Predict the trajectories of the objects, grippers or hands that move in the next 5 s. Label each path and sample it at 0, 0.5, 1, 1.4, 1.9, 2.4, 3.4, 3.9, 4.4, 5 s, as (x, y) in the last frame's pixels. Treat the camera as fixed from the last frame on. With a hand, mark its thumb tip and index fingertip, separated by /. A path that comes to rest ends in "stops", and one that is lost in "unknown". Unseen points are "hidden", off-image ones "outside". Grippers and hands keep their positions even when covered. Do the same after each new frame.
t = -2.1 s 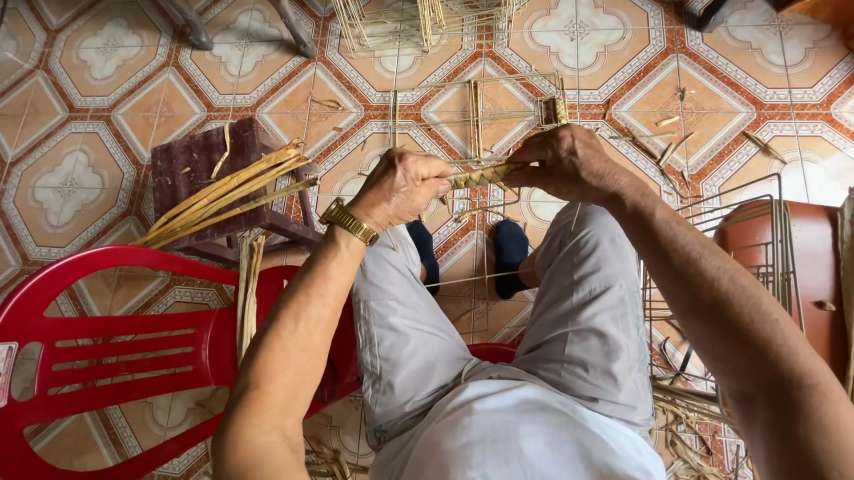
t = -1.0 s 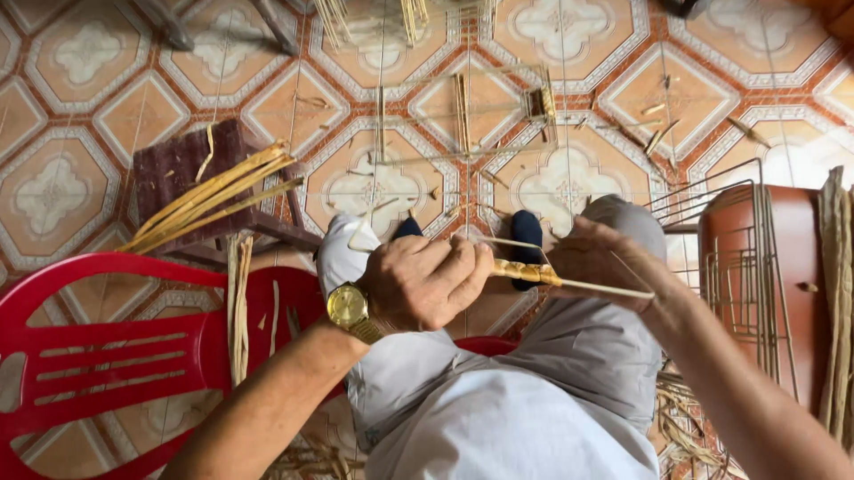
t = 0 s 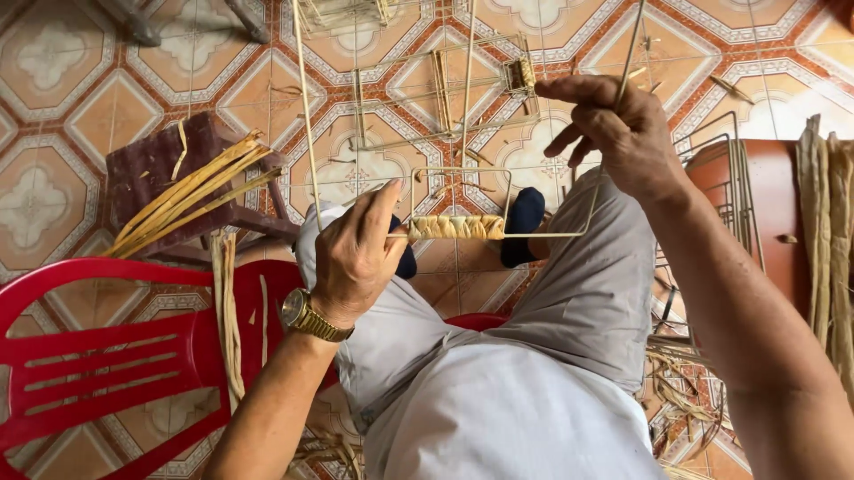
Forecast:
rectangular wire frame with woven handle: (468, 87) (408, 39) (467, 121) (473, 144) (491, 170) (459, 219) (440, 226) (440, 226) (438, 229) (449, 214)
left hand: (393, 221)/(394, 180) (445, 265)/(441, 238) (445, 256)/(432, 236) (353, 247)/(348, 230) (279, 246)/(288, 242) (290, 290)/(286, 283) (199, 265)/(206, 260) unknown
right hand: (587, 110)/(557, 98) (566, 106)/(539, 87) (568, 30)/(541, 23) outside/(589, 14) (530, 152)/(495, 156) (472, 216)/(459, 215) (850, 209)/(851, 204) (790, 219)/(806, 219) (808, 218)/(823, 222) (821, 218)/(825, 213)

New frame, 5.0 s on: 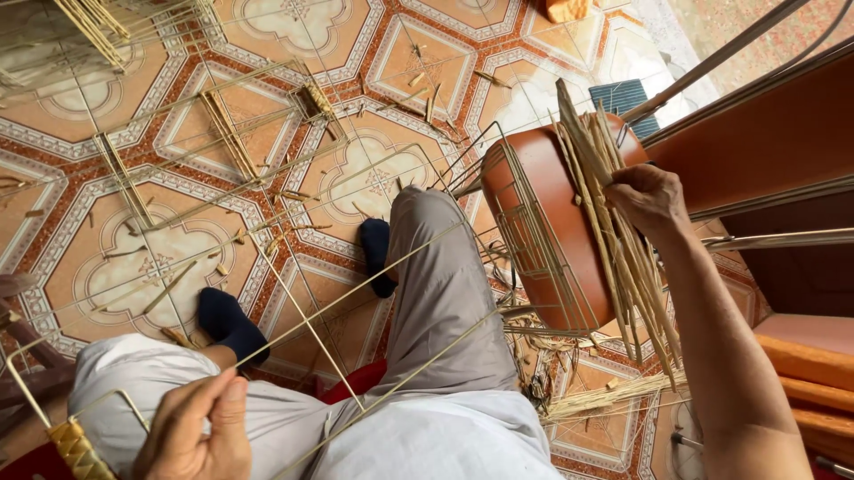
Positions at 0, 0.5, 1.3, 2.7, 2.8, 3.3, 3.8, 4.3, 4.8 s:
rectangular wire frame with woven handle: (307, 320) (302, 315) (302, 315) (302, 315) (319, 314) (333, 335) (338, 328) stops
flat dried fiber strip: (608, 193) (358, 281) (274, 317) outside outside (306, 380) (311, 363) (311, 360) (255, 316)
left hand: (245, 383)/(227, 372) (353, 281)/(358, 267) (213, 294)/(222, 292) outside (5, 378)/(20, 384) (299, 276)/(299, 273) (302, 253)/(306, 250) (308, 256)/(316, 264) (288, 273)/(287, 280)
right hand: (609, 188)/(610, 182) (401, 306)/(398, 300) (288, 331)/(297, 332) (308, 222)/(296, 198) (285, 217)/(278, 196) (298, 227)/(294, 228) (302, 219)/(305, 228) (301, 215)/(306, 222) (302, 235)/(311, 231)

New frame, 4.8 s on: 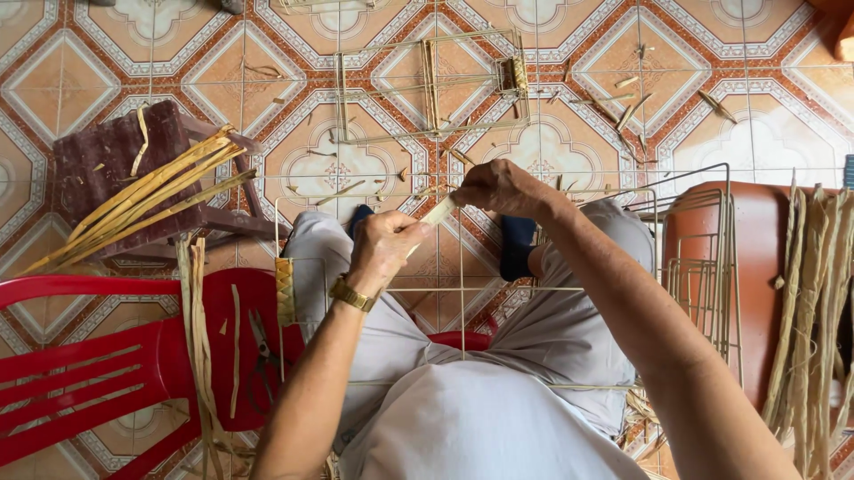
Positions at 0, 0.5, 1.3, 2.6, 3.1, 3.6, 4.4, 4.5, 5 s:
rectangular wire frame with woven handle: (462, 289) (461, 291) (467, 289) (468, 294) (470, 286) (446, 229) (467, 204) (467, 202) (504, 177)
flat dried fiber strip: (394, 253) (488, 302) (418, 264) (509, 298) (439, 272) (446, 188) (491, 251) (490, 252) (557, 260)
left hand: (434, 229)/(430, 235) (504, 241)/(502, 248) (437, 218)/(433, 230) (443, 220)/(447, 219) (444, 227)/(447, 228) (456, 192)/(446, 196) (492, 266)/(491, 253) (491, 267)/(490, 251) (488, 208)/(472, 183)
right hand: (456, 200)/(463, 200) (469, 208)/(464, 203) (465, 190)/(466, 198) (468, 228)/(463, 213) (482, 213)/(460, 202) (501, 114)/(489, 113) (509, 171)/(517, 161) (511, 170)/(520, 159) (549, 153)/(583, 130)

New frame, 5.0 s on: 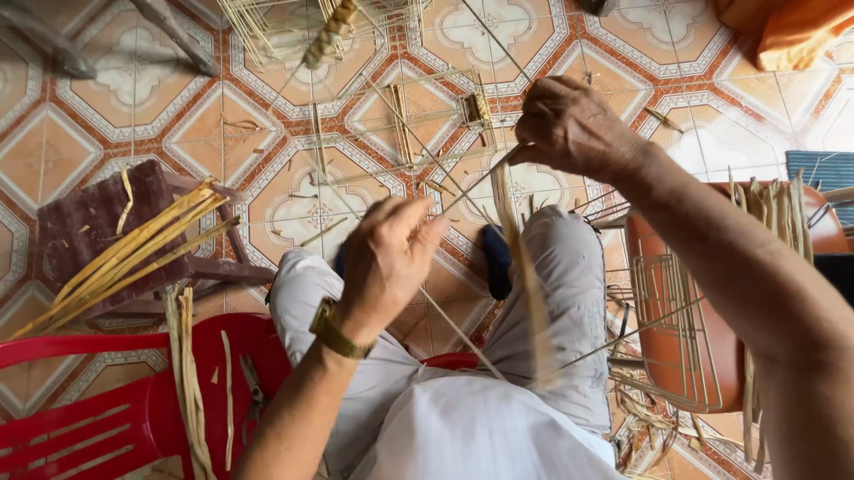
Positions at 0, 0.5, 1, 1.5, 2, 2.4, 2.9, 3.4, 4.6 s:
rectangular wire frame with woven handle: (460, 193) (445, 193) (424, 225) (422, 233) (430, 225) (424, 230) (425, 230) stops
flat dried fiber strip: (524, 267) (477, 152) (431, 198) (411, 288) (468, 279) (453, 197) (406, 262) (467, 291) (415, 283)
left hand: (449, 223)/(431, 201) (466, 144)/(468, 115) (446, 202)/(433, 209) (424, 287)/(429, 263) (459, 331)/(452, 310) (443, 198)/(461, 189) (414, 268)/(415, 261) (454, 304)/(443, 281) (413, 289)/(417, 268)
right hand: (506, 166)/(535, 142) (491, 168)/(524, 161) (473, 223)/(491, 206) (476, 230)/(478, 213) (464, 221)/(497, 215) (466, 212)/(488, 213) (470, 226)/(466, 200) (454, 225)/(486, 221) (452, 230)/(458, 223)

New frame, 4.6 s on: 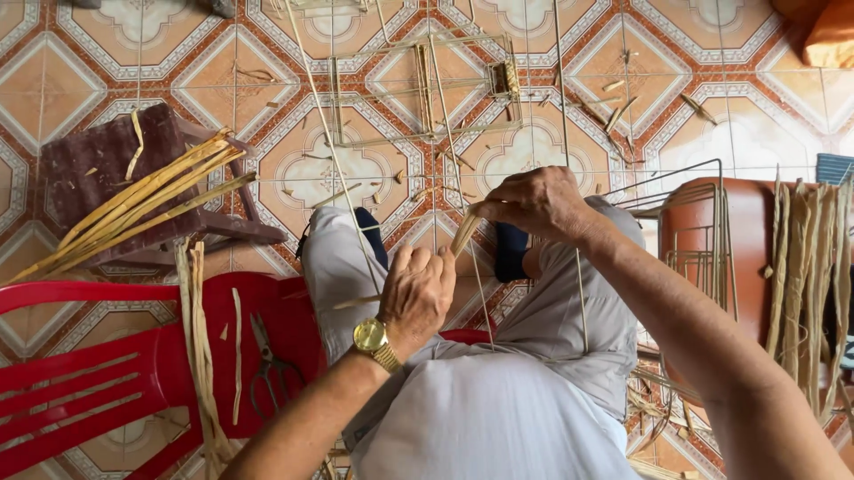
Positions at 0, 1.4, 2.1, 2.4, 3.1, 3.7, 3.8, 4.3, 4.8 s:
rectangular wire frame with woven handle: (463, 207) (453, 191) (457, 192) (461, 191) (452, 192) (454, 197) (451, 191) (452, 190) (457, 193)
flat dried fiber strip: (443, 263) (440, 137) (437, 138) (450, 152) (453, 238) (444, 189) (440, 186) (402, 155) (439, 217)
left hand: (442, 269)/(446, 248) (459, 160)/(456, 167) (447, 157)/(444, 158) (446, 177)/(452, 167) (450, 259)/(452, 234) (448, 189)/(468, 176) (446, 184)/(462, 181) (440, 182)/(435, 183) (438, 238)/(437, 230)
right hand: (486, 211)/(490, 204) (470, 289)/(467, 260) (480, 177)/(461, 184) (482, 178)/(467, 183) (467, 203)/(460, 188) (459, 195)/(459, 190) (462, 196)/(458, 190) (486, 172)/(465, 182) (490, 174)/(469, 183)

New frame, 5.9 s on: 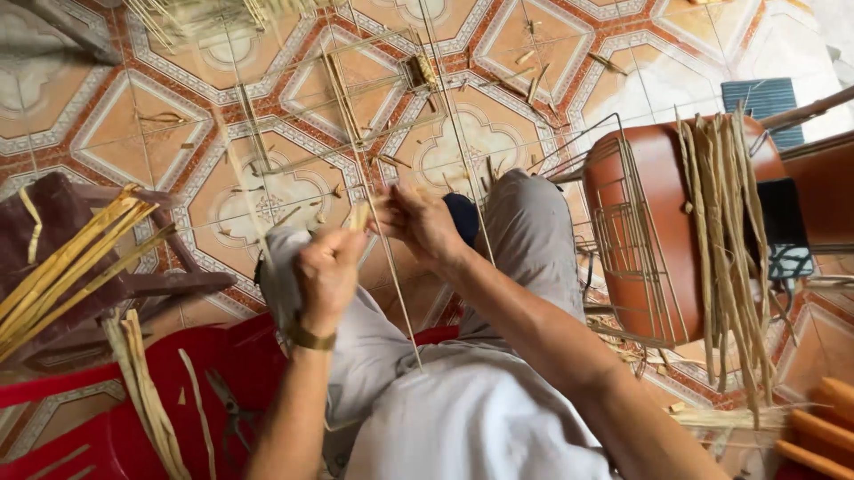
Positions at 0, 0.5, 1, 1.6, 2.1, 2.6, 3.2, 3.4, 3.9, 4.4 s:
rectangular wire frame with woven handle: (374, 207) (356, 221) (351, 217) (363, 209) (388, 208) (388, 225) (397, 219) (386, 218) stops
flat dried fiber strip: (358, 217) (345, 234) (336, 238) (340, 205) (330, 157) (354, 254) (340, 256) (346, 224) (348, 228) (341, 255)
left hand: (362, 237)/(360, 245) (345, 251)/(342, 250) (336, 257)/(335, 254) (326, 180)/(277, 158) (345, 154)/(353, 160) (349, 264)/(358, 264) (315, 276)/(323, 262) (330, 211)/(329, 187) (355, 222)/(334, 229) (337, 283)/(337, 278)
right hand: (403, 185)/(385, 195) (387, 215)/(376, 231) (343, 225)/(336, 216) (348, 208)/(358, 194) (372, 210)/(387, 194) (386, 241)/(374, 212) (365, 231)/(380, 222) (357, 230)/(379, 224) (362, 230)/(381, 224) (355, 250)/(372, 228)

